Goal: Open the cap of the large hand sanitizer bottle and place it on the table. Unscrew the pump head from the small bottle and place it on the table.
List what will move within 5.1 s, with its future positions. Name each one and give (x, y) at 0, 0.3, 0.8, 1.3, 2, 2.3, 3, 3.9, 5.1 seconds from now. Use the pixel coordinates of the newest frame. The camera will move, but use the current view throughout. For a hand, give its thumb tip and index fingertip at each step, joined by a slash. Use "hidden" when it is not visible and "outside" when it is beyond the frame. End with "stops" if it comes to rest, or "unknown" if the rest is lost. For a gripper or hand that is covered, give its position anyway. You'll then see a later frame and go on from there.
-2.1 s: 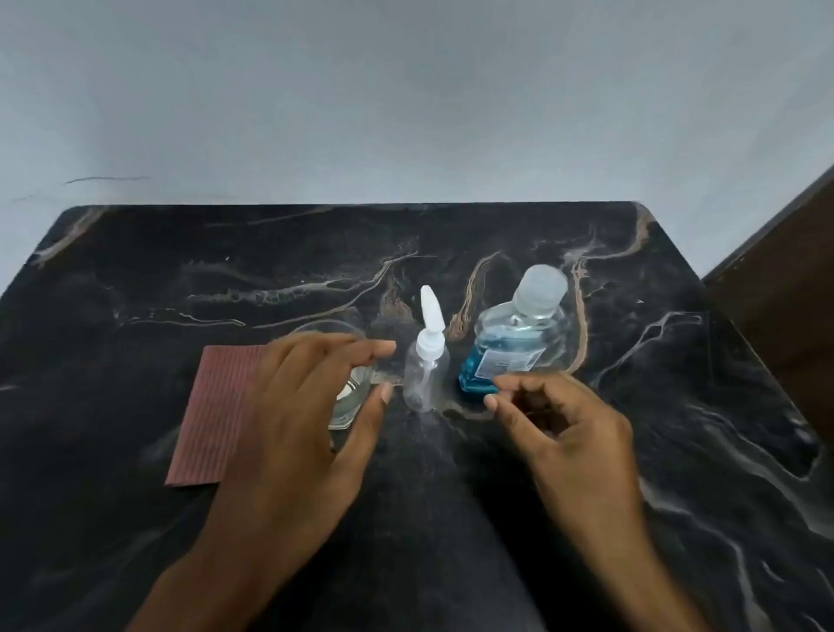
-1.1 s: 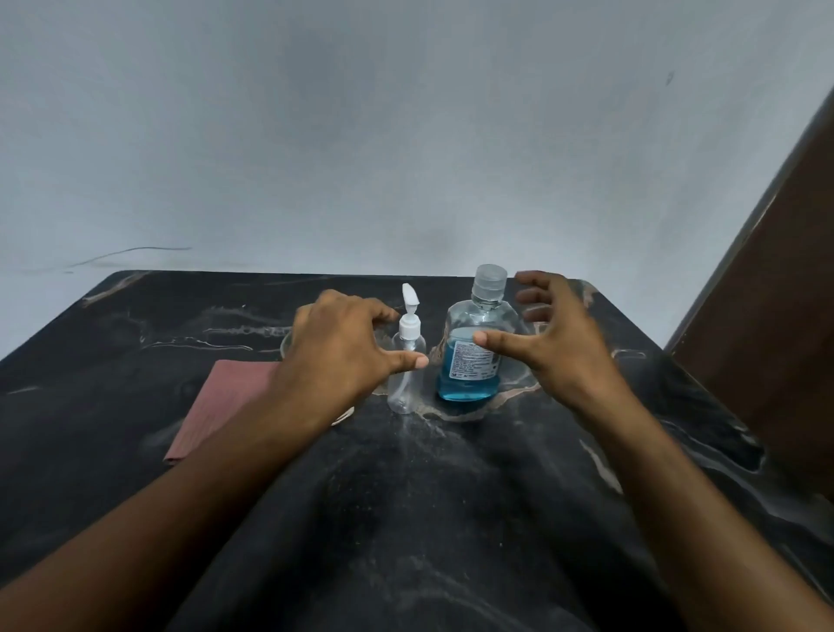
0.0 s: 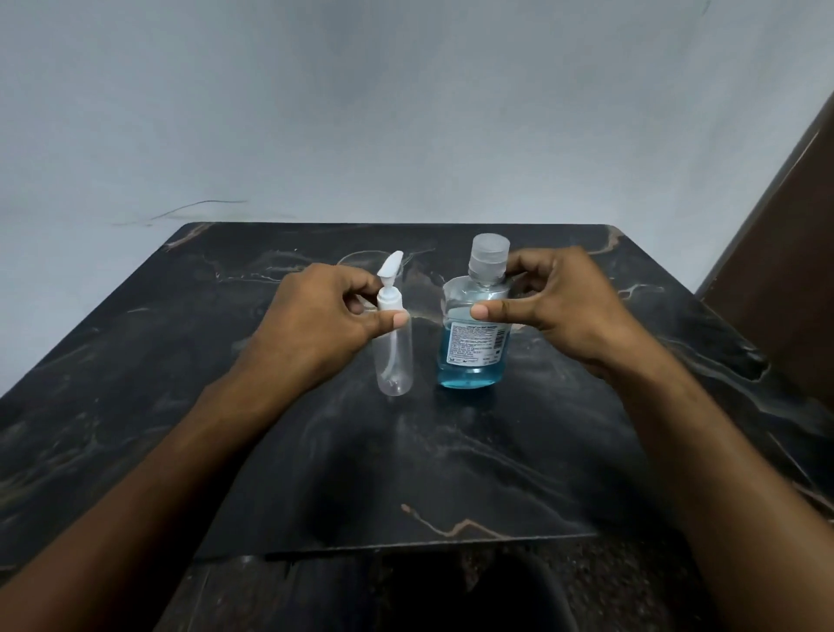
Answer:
large sanitizer bottle: (474, 334) (472, 359) (473, 361) (476, 361) (475, 360) (477, 360) (480, 362) (480, 350) (480, 350)
translucent bottle cap: (489, 257) (488, 281) (487, 284) (487, 283) (487, 278) (489, 276) (510, 212) (538, 390) (530, 405)
small clear bottle: (394, 354) (382, 374) (389, 380) (389, 384) hidden hidden hidden (391, 387) (369, 387)
white pump head: (390, 287) (381, 308) (387, 315) (386, 318) hidden hidden hidden (388, 320) (362, 309)
left hand: (407, 315)/(390, 313) (399, 334)/(385, 326) (398, 337)/(390, 324) (399, 350)/(359, 297) (473, 322)/(463, 294) (472, 323)/(462, 297) (471, 321)/(463, 291) (396, 352)/(357, 308) (389, 388)/(359, 355)
right hand: (476, 316)/(477, 278) (478, 346)/(477, 302) (475, 347)/(478, 301) (480, 345)/(485, 283) (475, 278)/(477, 244) (461, 286)/(458, 253) (497, 206)/(502, 173) (522, 410)/(536, 379) (349, 327)/(369, 336)

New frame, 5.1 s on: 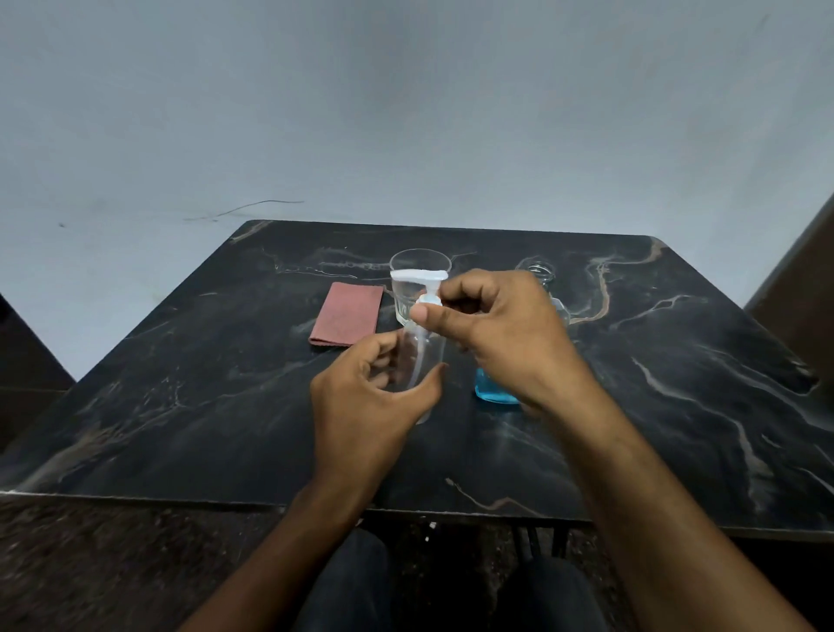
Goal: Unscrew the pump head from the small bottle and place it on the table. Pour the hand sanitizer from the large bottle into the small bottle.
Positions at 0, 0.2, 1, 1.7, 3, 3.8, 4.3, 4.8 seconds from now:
large sanitizer bottle: (532, 319) (532, 319) (532, 319) (532, 319) (532, 319) (547, 307) (564, 301) (561, 301)
small clear bottle: (421, 369) (424, 371) (404, 365) (316, 329) (405, 344) (445, 346) (460, 345) (464, 346)
white pump head: (427, 292) (430, 290) (417, 242) (383, 307) (428, 374) (428, 374) hidden hidden
left hand: (443, 368)/(416, 337) (447, 364)/(420, 336) (419, 364)/(411, 336) (334, 333)/(324, 301) (429, 349)/(407, 311) (470, 359)/(451, 315) (484, 368)/(461, 315) (490, 372)/(470, 310)
right hand: (413, 309)/(429, 318) (406, 320)/(431, 299) (414, 263)/(407, 240) (400, 322)/(379, 313) (507, 293)/(571, 234) (520, 325)/(545, 274) (546, 330)/(550, 273) (549, 330)/(551, 274)

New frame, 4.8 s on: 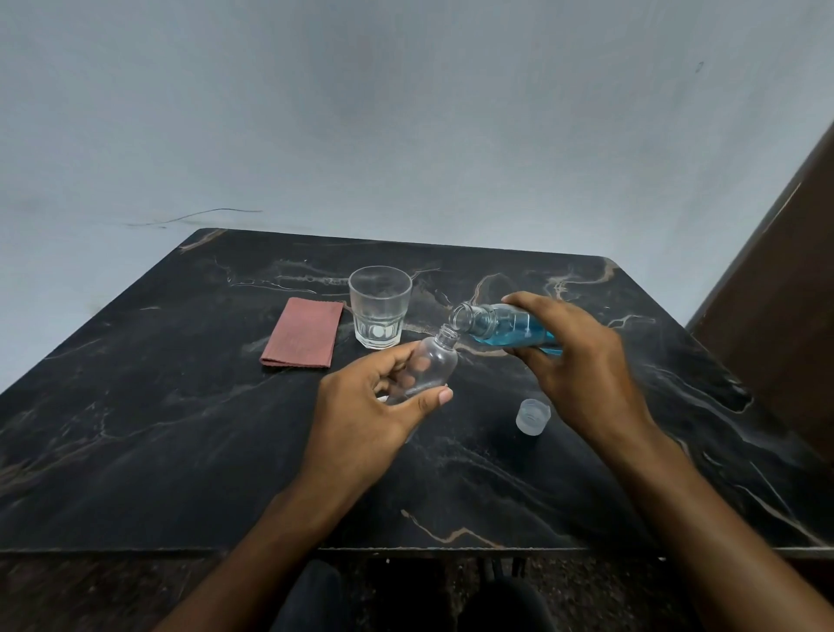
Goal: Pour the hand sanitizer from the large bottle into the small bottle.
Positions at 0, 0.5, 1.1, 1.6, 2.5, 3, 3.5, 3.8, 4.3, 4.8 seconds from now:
right hand: (507, 353)/(509, 298) (512, 353)/(511, 298) (519, 348)/(514, 299) (519, 346)/(515, 298) (521, 342)/(513, 296) (525, 337)/(514, 292) (525, 334)/(514, 289) stops

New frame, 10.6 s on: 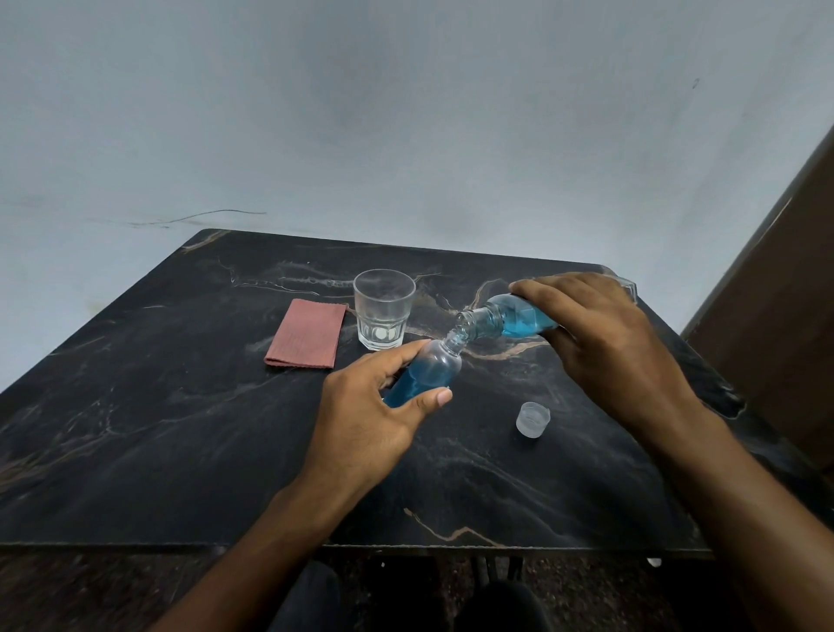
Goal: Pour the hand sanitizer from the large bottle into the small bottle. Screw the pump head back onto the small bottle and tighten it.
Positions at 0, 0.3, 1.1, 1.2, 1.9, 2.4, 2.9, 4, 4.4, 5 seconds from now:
large sanitizer bottle: (530, 313) (530, 313) (534, 314) (535, 314) (532, 325) (516, 334) (511, 345) (502, 334) stops
small clear bottle: (425, 374) (425, 375) (426, 375) (426, 375) (435, 376) (416, 399) (412, 418) stops
white pump head: hidden hidden hidden hidden (326, 413) (326, 413) (326, 413) (344, 411) (354, 322) (493, 253)
left hand: (446, 399)/(432, 334) (447, 400)/(433, 335) (450, 399)/(436, 334) (450, 399)/(436, 334) (459, 393)/(441, 331) (442, 409)/(415, 364) (441, 432)/(412, 383) (269, 513)/(272, 483) (348, 489)/(351, 454) (436, 438)/(419, 388)
right hand: (540, 328)/(524, 285) (542, 330)/(524, 284) (546, 328)/(527, 284) (544, 329)/(528, 284) (512, 351)/(521, 298) (496, 336)/(522, 304) (498, 367)/(540, 300) (353, 415)/(338, 396) (358, 342)/(362, 325) (488, 256)/(495, 250)

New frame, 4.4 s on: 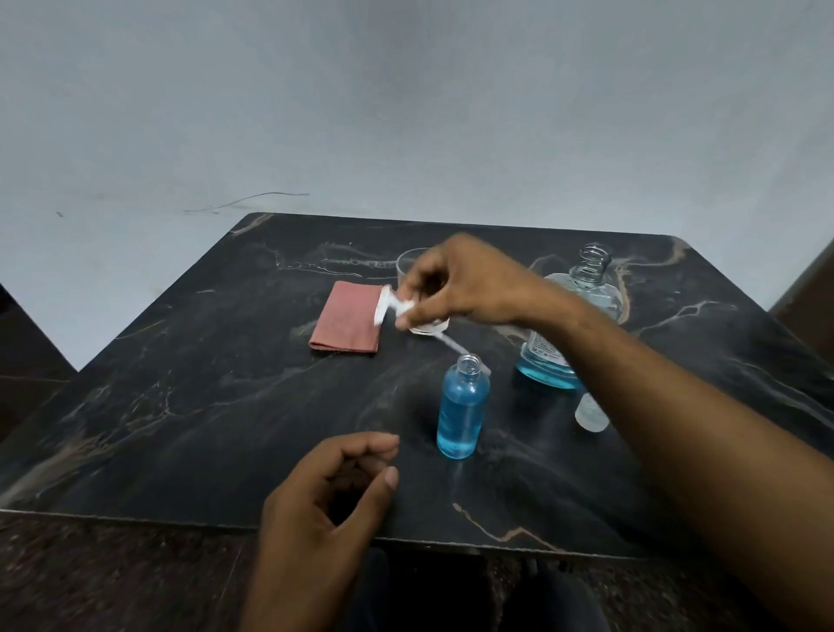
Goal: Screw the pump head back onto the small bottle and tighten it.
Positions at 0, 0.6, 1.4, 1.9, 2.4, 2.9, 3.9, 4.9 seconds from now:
white pump head: (397, 308) (567, 224) (468, 357) (473, 356) (482, 356) (477, 356) (476, 355) (480, 365)
left hand: (394, 482)/(396, 448) (486, 432)/(468, 378) (486, 431)/(467, 386) (489, 435)/(466, 384) (489, 438)/(472, 389) (487, 439)/(473, 391) (487, 440)/(468, 391) (488, 439)/(463, 386)
right hand: (401, 327)/(405, 309) (551, 229)/(559, 222) (457, 376)/(473, 358) (464, 367)/(464, 358) (478, 368)/(464, 361) (460, 369)/(478, 361) (462, 373)/(469, 350) (437, 377)/(490, 356)

